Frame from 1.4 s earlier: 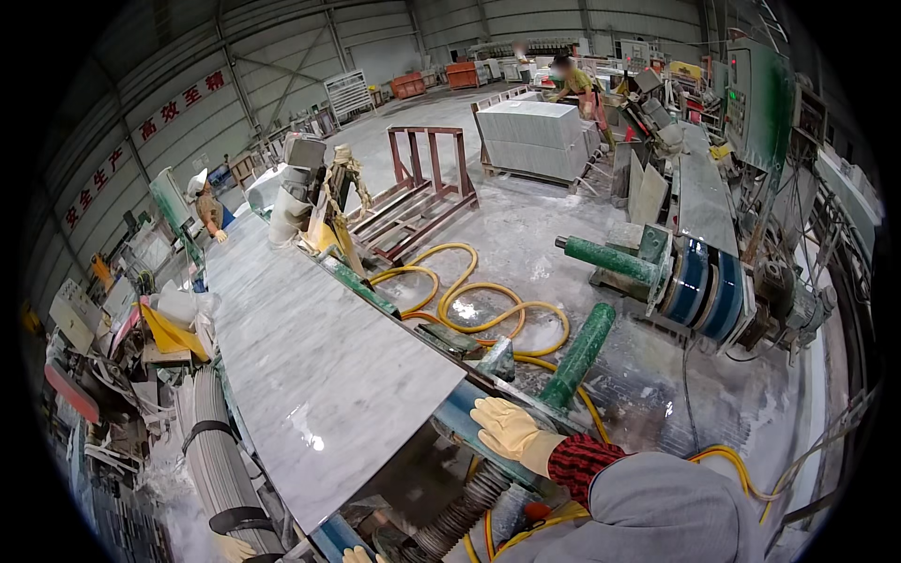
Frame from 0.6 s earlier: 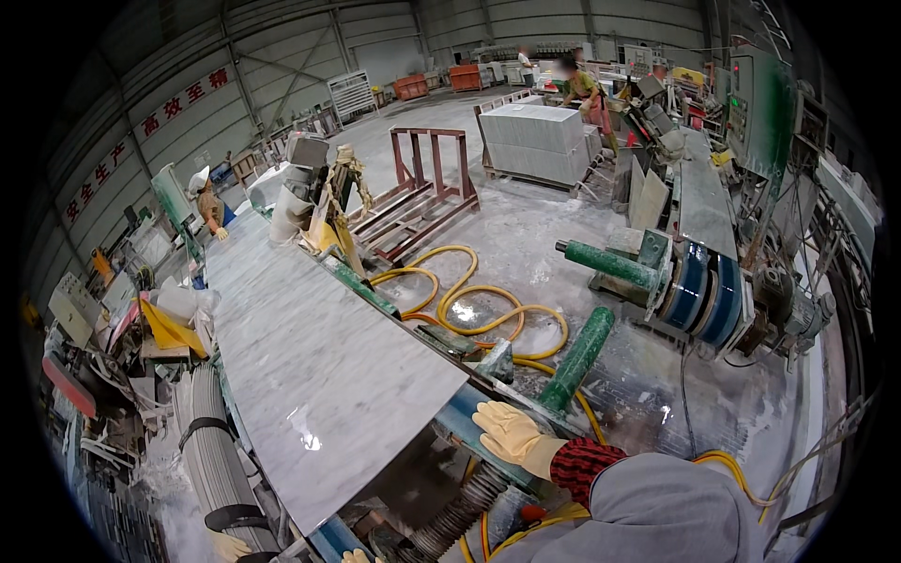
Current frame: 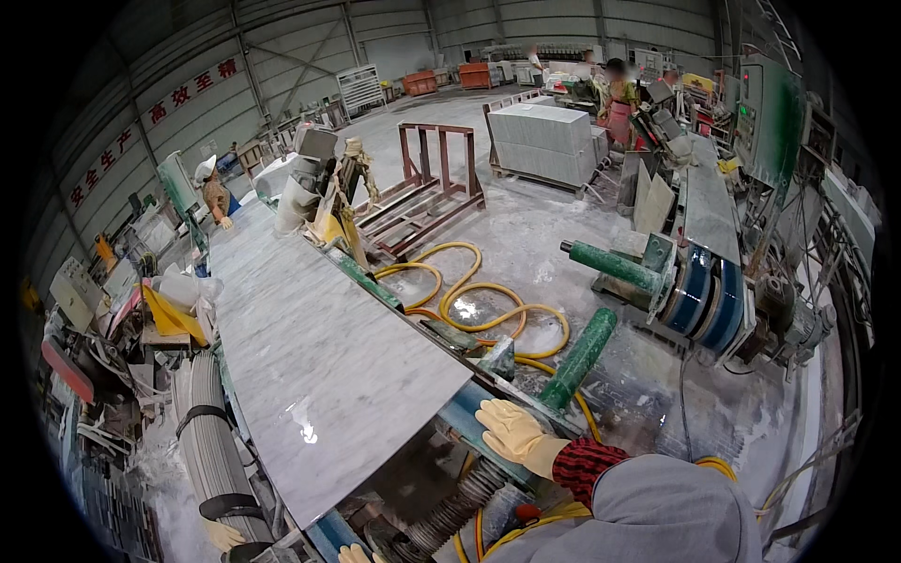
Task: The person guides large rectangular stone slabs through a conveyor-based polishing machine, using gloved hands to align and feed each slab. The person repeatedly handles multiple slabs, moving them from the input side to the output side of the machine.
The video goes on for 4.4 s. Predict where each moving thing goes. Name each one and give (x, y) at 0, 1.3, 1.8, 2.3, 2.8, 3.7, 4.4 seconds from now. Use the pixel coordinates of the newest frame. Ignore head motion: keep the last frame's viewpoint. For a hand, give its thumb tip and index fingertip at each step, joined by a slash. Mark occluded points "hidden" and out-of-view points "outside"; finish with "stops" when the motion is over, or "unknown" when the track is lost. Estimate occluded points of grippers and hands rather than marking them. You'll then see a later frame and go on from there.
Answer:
left hand: (377, 555)/(355, 546) (373, 559)/(353, 551) (347, 518)/(322, 505) (344, 518)/(323, 506) (346, 524)/(325, 509) (358, 529)/(333, 516) (364, 522)/(339, 512)
right hand: (485, 435)/(480, 413) (487, 437)/(481, 418) (469, 432)/(461, 409) (472, 433)/(465, 411) (471, 431)/(467, 415) (483, 423)/(476, 419) (491, 414)/(486, 410)

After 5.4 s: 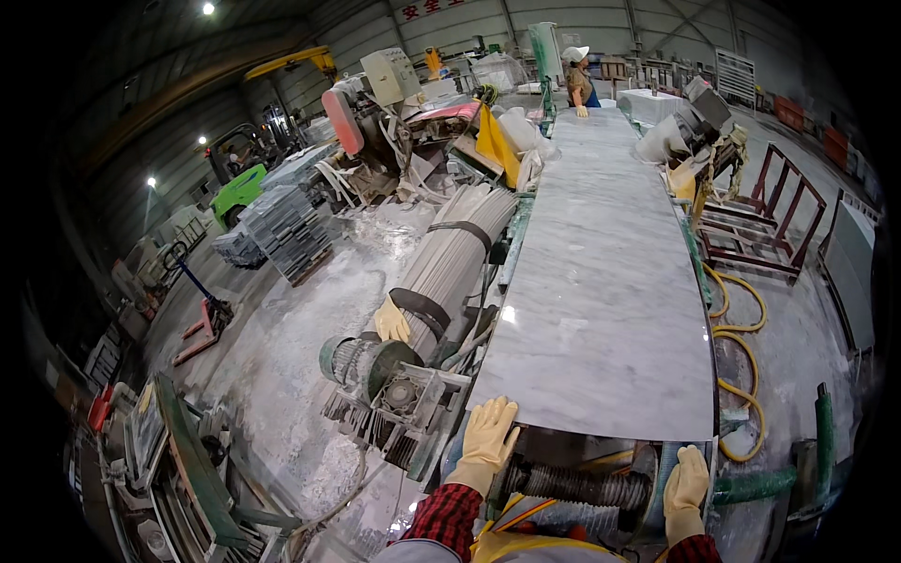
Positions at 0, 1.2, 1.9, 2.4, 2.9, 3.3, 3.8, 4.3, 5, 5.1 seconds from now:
right hand: (682, 458)/(683, 451) (682, 468)/(683, 459) (682, 470)/(682, 462) (681, 472)/(683, 464) (682, 475)/(684, 465) (681, 477)/(682, 467) (681, 477)/(681, 471) (679, 483)/(681, 474) (677, 489)/(679, 483) (677, 490)/(679, 483)

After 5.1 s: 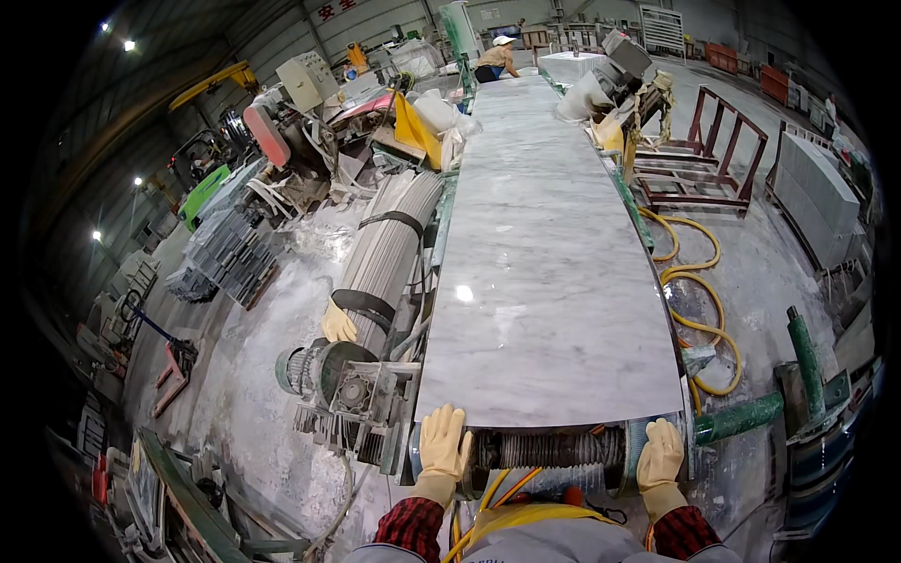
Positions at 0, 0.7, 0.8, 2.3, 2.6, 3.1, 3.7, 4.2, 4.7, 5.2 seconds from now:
rectangular grey-white marble slab: (550, 356) (550, 356) (550, 356) (523, 389) (511, 393) (549, 427) (634, 447) (810, 425) (814, 498) (818, 490)
left hand: (468, 435)/(460, 412) (468, 440)/(459, 417) (467, 440)/(459, 417) (450, 449)/(452, 430) (431, 428)/(431, 405) (512, 436)/(516, 399) (515, 374)/(482, 368) (715, 358)/(690, 373) (773, 450)/(753, 454) (784, 455)/(769, 459)
right hand: (652, 438)/(652, 431) (653, 443)/(653, 436) (652, 443)/(652, 436) (568, 412)/(563, 417) (565, 426)/(564, 434) (551, 526)/(552, 514) (543, 508)/(542, 511) (762, 468)/(748, 465) (799, 521)/(783, 533) (789, 532)/(782, 538)

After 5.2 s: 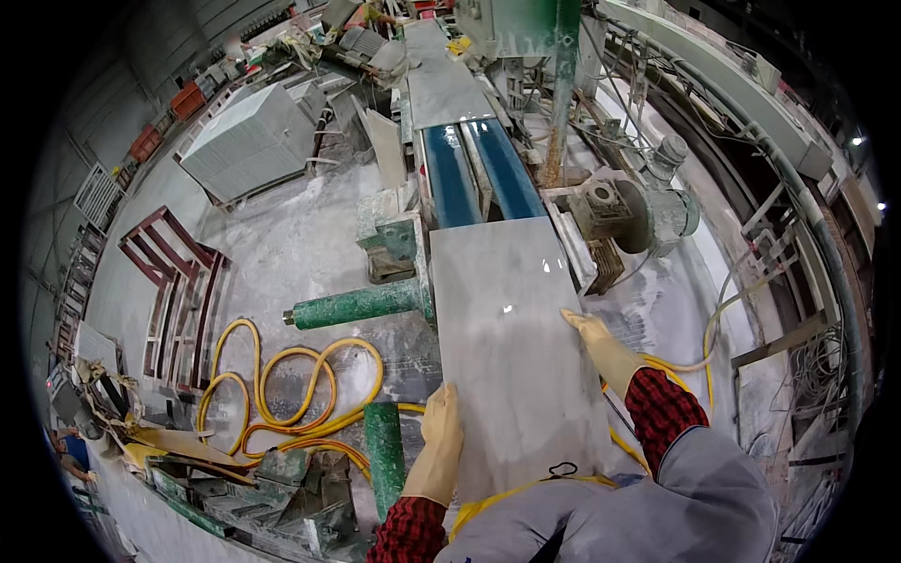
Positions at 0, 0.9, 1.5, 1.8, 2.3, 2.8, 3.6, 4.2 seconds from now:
rectangular grey-white marble slab: (515, 352) (486, 217) (480, 196) (475, 173) (472, 163) (477, 165) (464, 166) (464, 166)
left hand: (447, 386)/(450, 392) (448, 344)/(453, 352) (450, 313)/(470, 327) (443, 280)/(462, 291) (441, 265)/(457, 274) (451, 254)/(468, 267) outside outside
right hand: (564, 318)/(568, 314) (562, 321)/(564, 327) (552, 295)/(536, 318) (542, 260)/(527, 280) (536, 243)/(522, 263) (533, 235)/(522, 247) (490, 384)/(496, 393) (469, 497)/(475, 497)

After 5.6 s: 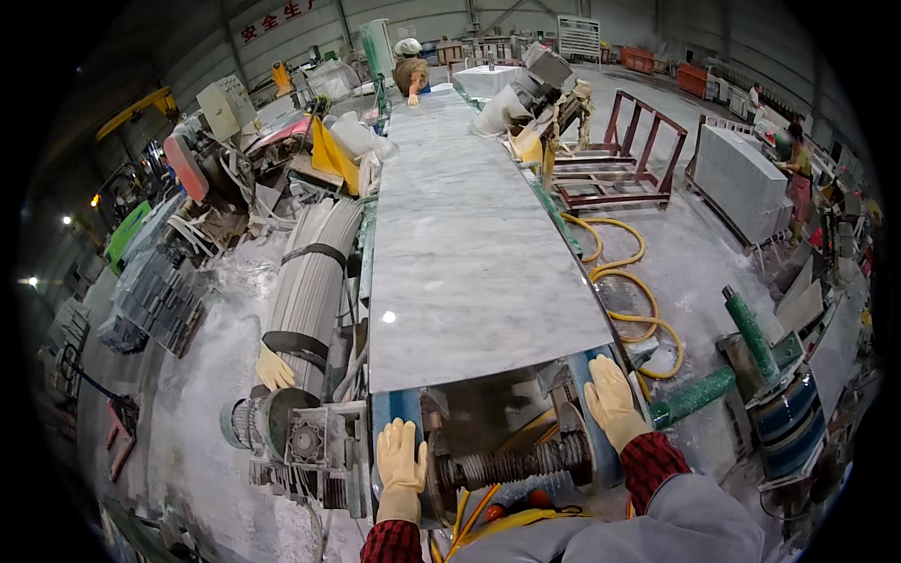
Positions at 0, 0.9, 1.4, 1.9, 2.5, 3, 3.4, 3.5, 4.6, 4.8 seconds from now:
right hand: (591, 385)/(596, 361) (596, 379)/(596, 369) (594, 380)/(595, 362) (600, 379)/(598, 368) (600, 382)/(599, 370) (602, 383)/(601, 373) (603, 385)/(602, 376) stops

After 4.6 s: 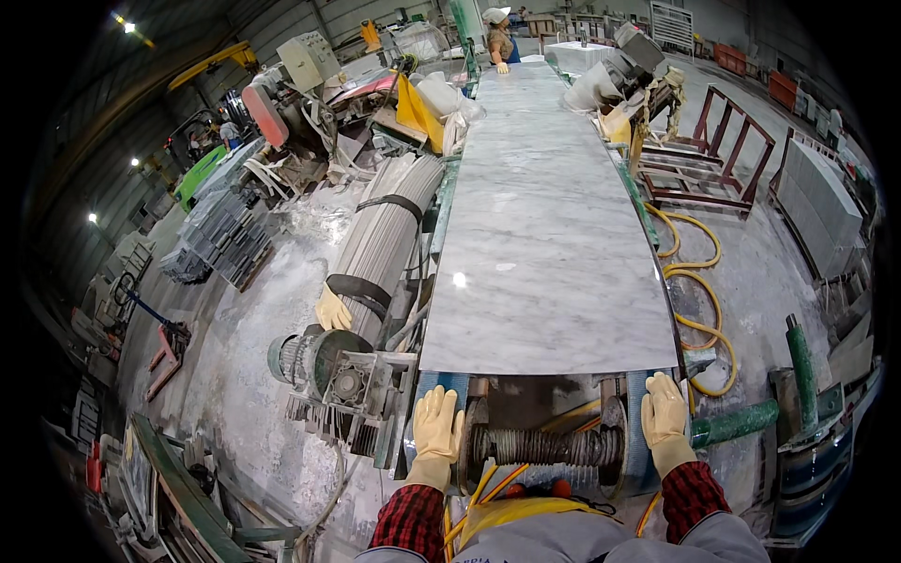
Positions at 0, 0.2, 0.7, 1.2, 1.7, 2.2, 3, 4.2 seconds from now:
left hand: (460, 414)/(451, 392) (460, 414)/(451, 393) (460, 417)/(451, 396) (460, 420)/(451, 399) (459, 422)/(450, 402) (458, 425)/(450, 405) (459, 429)/(451, 409) (458, 438)/(449, 417)
right hand: (651, 395)/(652, 384) (651, 396)/(652, 385) (652, 399)/(652, 387) (653, 400)/(653, 391) (652, 403)/(653, 394) (652, 405)/(654, 395) (652, 410)/(654, 400) (653, 417)/(654, 406)

